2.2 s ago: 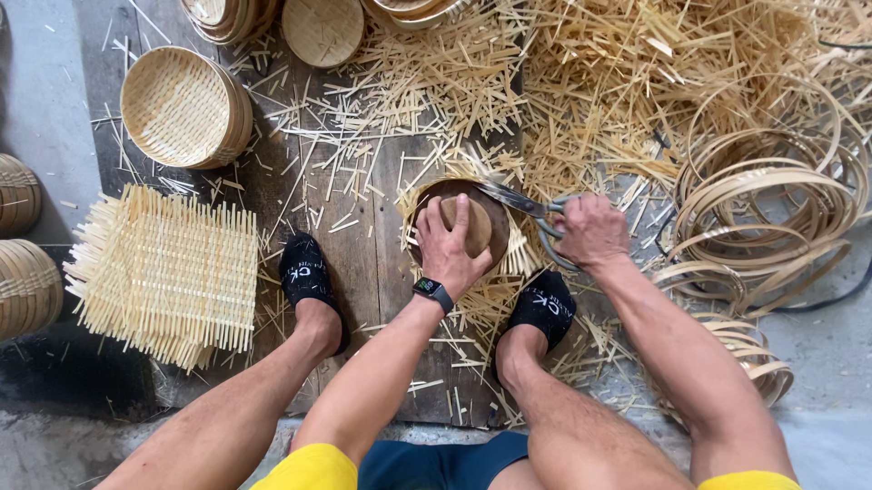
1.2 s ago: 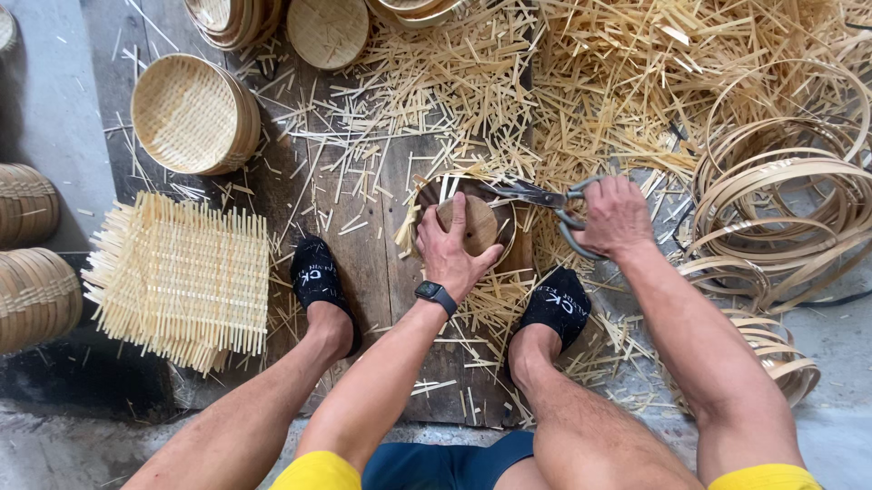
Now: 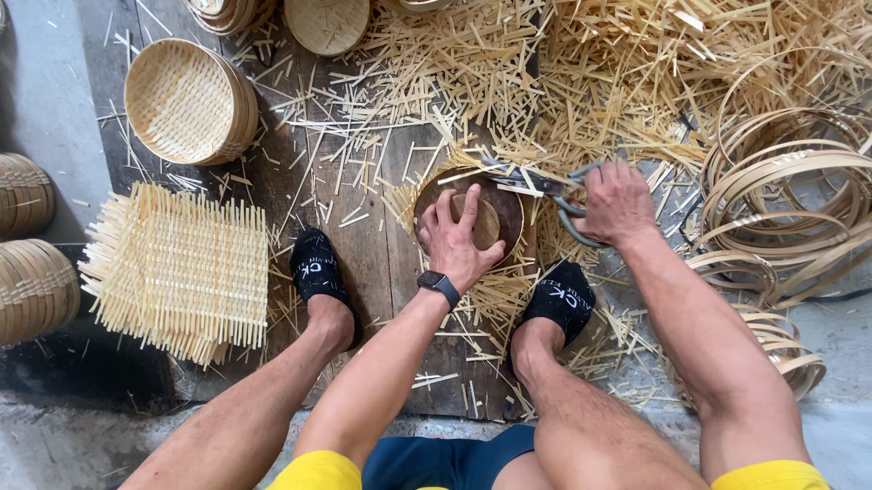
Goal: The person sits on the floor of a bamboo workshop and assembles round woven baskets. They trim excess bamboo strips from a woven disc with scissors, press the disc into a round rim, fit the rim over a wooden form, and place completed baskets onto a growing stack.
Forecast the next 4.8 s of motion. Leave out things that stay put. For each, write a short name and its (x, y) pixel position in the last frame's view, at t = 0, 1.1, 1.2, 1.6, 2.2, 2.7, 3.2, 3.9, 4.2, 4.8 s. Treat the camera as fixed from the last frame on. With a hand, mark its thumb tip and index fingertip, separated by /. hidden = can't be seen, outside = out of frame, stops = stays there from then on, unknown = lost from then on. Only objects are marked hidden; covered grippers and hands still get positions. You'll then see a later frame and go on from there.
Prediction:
large metal scissors: (556, 189) (551, 191) (552, 193) (554, 192) (598, 149) (620, 153) stops
round dark wooden form with knob: (469, 220) (466, 222) (466, 223) (466, 224) (469, 223) (474, 244) (473, 241) (473, 234) (485, 217) (495, 221)
round woven bamboo basket: (469, 220) (466, 222) (465, 223) (466, 224) (470, 223) (479, 238) (480, 238) (478, 237) (488, 220) (486, 213)
left hand: (499, 250)/(478, 184) (478, 257)/(493, 197) (477, 260)/(494, 201) (488, 261)/(478, 188) (489, 262)/(498, 199) (489, 192)/(479, 185) (493, 189)/(482, 183) (430, 218)/(419, 215) (454, 248)/(457, 245) (461, 225)/(458, 196)
right hand: (574, 207)/(601, 186) (579, 195)/(593, 191) (581, 197)/(596, 191) (584, 201)/(598, 195) (602, 185)/(627, 175) (518, 228)/(524, 225) (518, 227)/(531, 233) (522, 249)/(528, 253) (515, 254)/(514, 255) (482, 252)/(530, 192)

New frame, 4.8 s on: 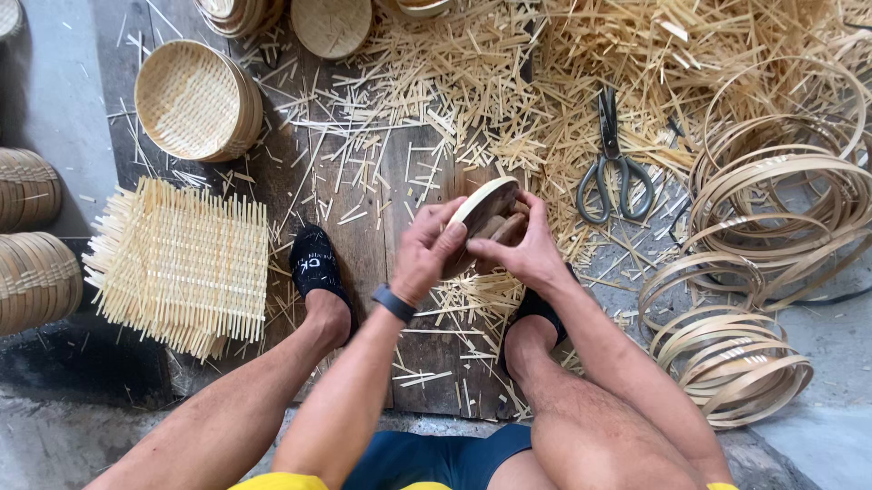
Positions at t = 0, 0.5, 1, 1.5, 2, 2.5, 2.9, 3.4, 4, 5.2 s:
round dark wooden form with knob: (490, 220) (531, 235) (550, 240) (551, 247) (553, 244) (506, 199) (491, 205) hidden hidden hidden
round woven bamboo basket: (480, 208) (446, 214) (425, 209) (187, 87) (196, 98) (180, 100) stops
woven bamboo piece: (188, 263) (188, 263) (188, 263) (188, 263) (188, 263) (201, 255) (206, 204) (480, 212) (473, 214) (461, 219)
left hand: (456, 223)/(454, 196) (402, 176)/(398, 215) (495, 216)/(470, 187) (254, 151)/(258, 131) (258, 161)/(258, 136) (304, 258)/(226, 216) (231, 242)/(220, 250) (458, 286)/(473, 262) (416, 224)/(408, 213) (493, 145)/(529, 152)
right hand: (477, 250)/(525, 194) (568, 235)/(542, 207) (597, 239)/(567, 224) (583, 247)/(566, 219) (587, 243)/(567, 218) (531, 202)/(532, 190) (540, 216)/(527, 224) (549, 195)/(528, 199) (517, 214)/(527, 205) (738, 245)/(705, 243)

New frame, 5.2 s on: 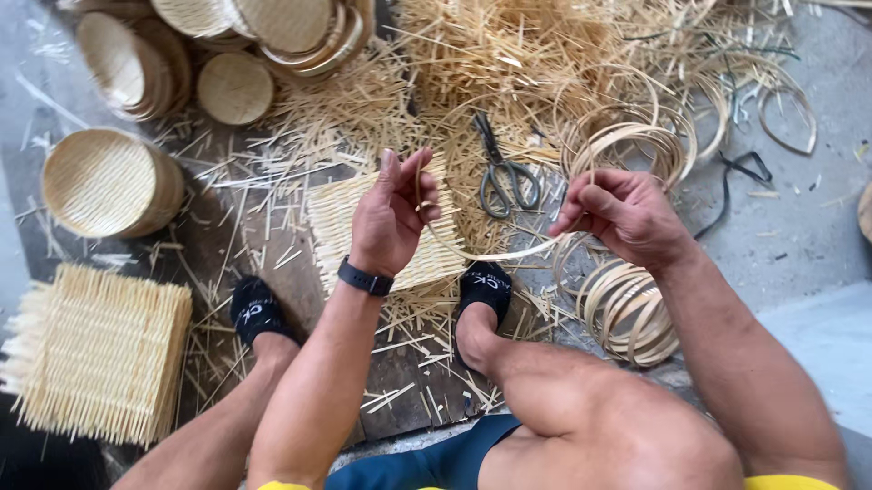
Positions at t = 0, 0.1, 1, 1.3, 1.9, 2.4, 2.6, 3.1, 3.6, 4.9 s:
thin bamboo rim hoop: (497, 197) (485, 191) (446, 226) (441, 269) (444, 271) (394, 222) (400, 223) (402, 223) (405, 232) (408, 233)
left hand: (395, 162)/(426, 164) (393, 165)/(420, 176) (371, 198)/(392, 199) (372, 196)/(396, 220) (356, 169)/(392, 220) (317, 171)/(335, 192) (324, 165)/(325, 196) (346, 218)/(342, 216) (356, 240)/(348, 236) (365, 227)/(355, 222)
right hand: (589, 191)/(569, 199) (565, 182)/(545, 188) (427, 169)/(452, 114) (399, 223)/(394, 209) (384, 220)/(388, 202) (454, 143)/(449, 176) (441, 146)/(450, 182) (448, 202)/(448, 189) (451, 214)/(450, 200) (429, 224)/(437, 193)

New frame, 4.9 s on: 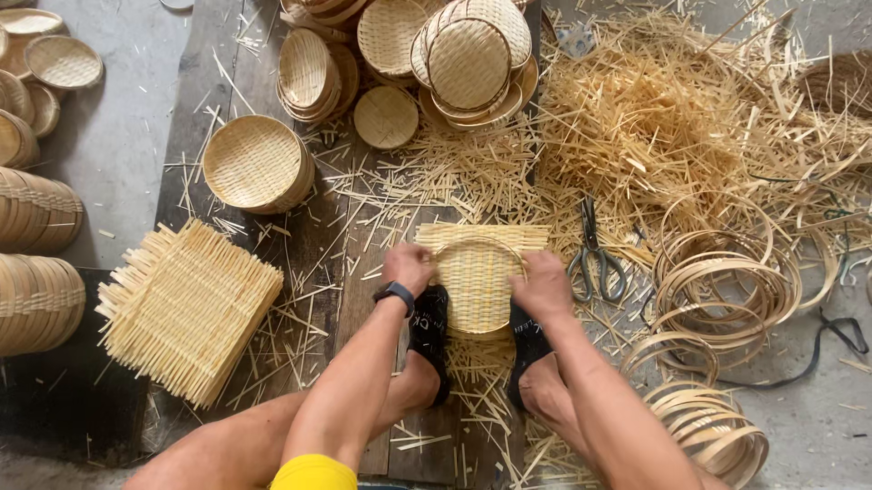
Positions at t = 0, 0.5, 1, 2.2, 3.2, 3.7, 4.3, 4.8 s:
large metal scissors: (591, 250) (591, 250) (591, 250) (586, 253) (543, 304) (555, 294) (536, 277) (547, 287)
left hand: (438, 266)/(429, 257) (477, 245)/(479, 243) (476, 246)/(473, 251) (482, 328)/(475, 266) (507, 296)/(453, 258) (500, 312)/(470, 255) (502, 316)/(472, 257) (478, 335)/(489, 267)
right hand: (501, 284)/(517, 257) (443, 330)/(448, 281) (488, 249)/(484, 252) (568, 292)/(597, 275) (545, 329)/(567, 330) (561, 305)/(575, 304) (551, 302)/(565, 290) (558, 293)/(569, 291)

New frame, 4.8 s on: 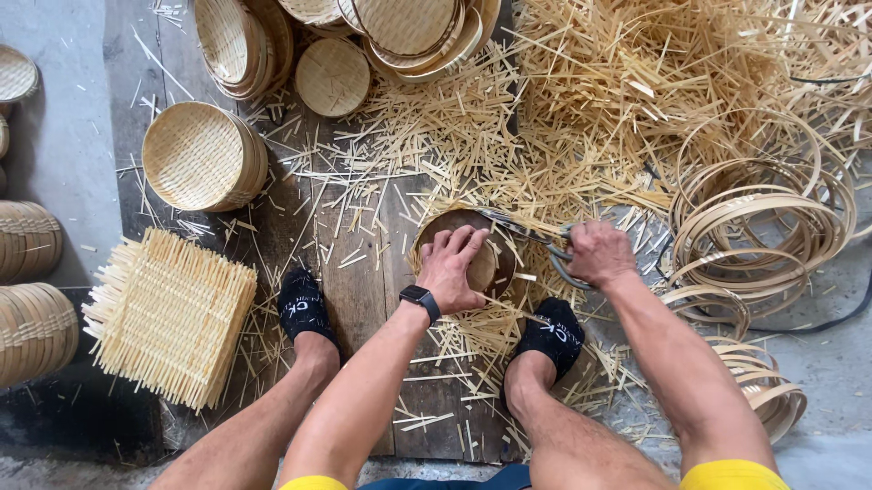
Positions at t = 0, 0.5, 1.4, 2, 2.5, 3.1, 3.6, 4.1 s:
large metal scissors: (550, 242) (550, 237) (539, 233) (536, 234) (529, 230) (538, 236) (558, 224) (591, 215)
round dark wooden form with knob: (465, 256) (462, 254) (458, 257) (461, 258) (466, 257) (464, 258) (460, 260) (473, 272)
woven bamboo piece: (465, 257) (462, 255) (461, 258) (461, 259) (466, 259) (464, 260) (460, 262) (474, 273)
left hand: (478, 303)/(483, 229) (488, 284)/(461, 217) (484, 276)/(447, 219) (477, 293)/(473, 227) (491, 281)/(477, 222) (477, 296)/(494, 238) (482, 294)/(497, 247) (482, 222)/(471, 220)
right hand: (568, 243)/(580, 238) (574, 238)/(583, 235) (559, 238)/(573, 235) (557, 240)/(573, 229) (563, 243)/(572, 223) (562, 235)/(569, 228) (572, 236)/(589, 236) (517, 253)/(518, 248)

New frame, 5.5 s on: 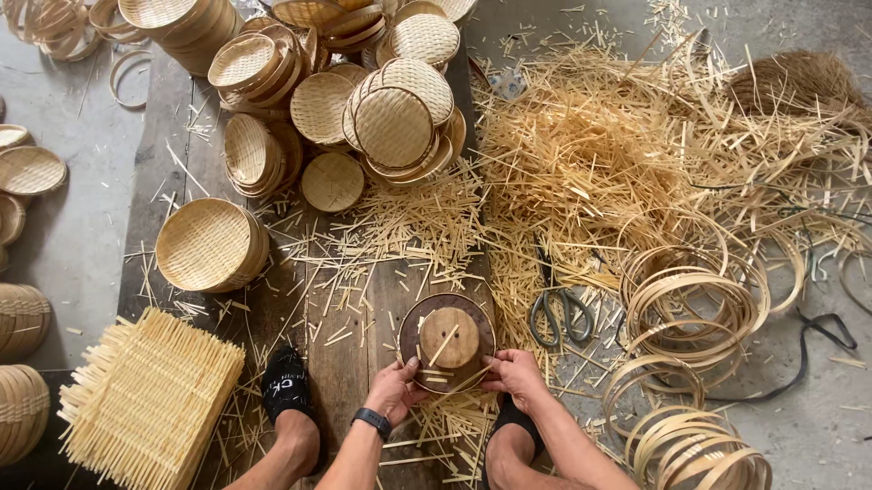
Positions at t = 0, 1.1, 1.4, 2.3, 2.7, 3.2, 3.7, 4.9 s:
round dark wooden form with knob: (448, 340) (474, 340) (476, 333) (493, 348) (486, 373) (512, 371) (519, 374) (444, 332)
woven bamboo piece: (448, 343) (463, 330) (467, 321) (412, 305) (424, 304) (206, 235) (227, 240) (214, 234)
woven bamboo piece: (154, 397) (154, 397) (154, 397) (154, 397) (154, 397) (154, 397) (154, 397) (98, 353)
left hand: (412, 356)/(421, 358) (451, 349)/(445, 321) (450, 332)/(447, 316) (384, 333)/(390, 330) (410, 353)/(422, 337) (237, 275)/(243, 267) (253, 282)/(259, 275) (268, 435)/(260, 415)
right hand: (485, 352)/(487, 357) (470, 348)/(494, 334) (465, 348)/(491, 333) (512, 358)/(499, 339) (511, 377)/(498, 357) (544, 361)/(519, 352) (540, 359)/(517, 353) (484, 348)/(479, 336)

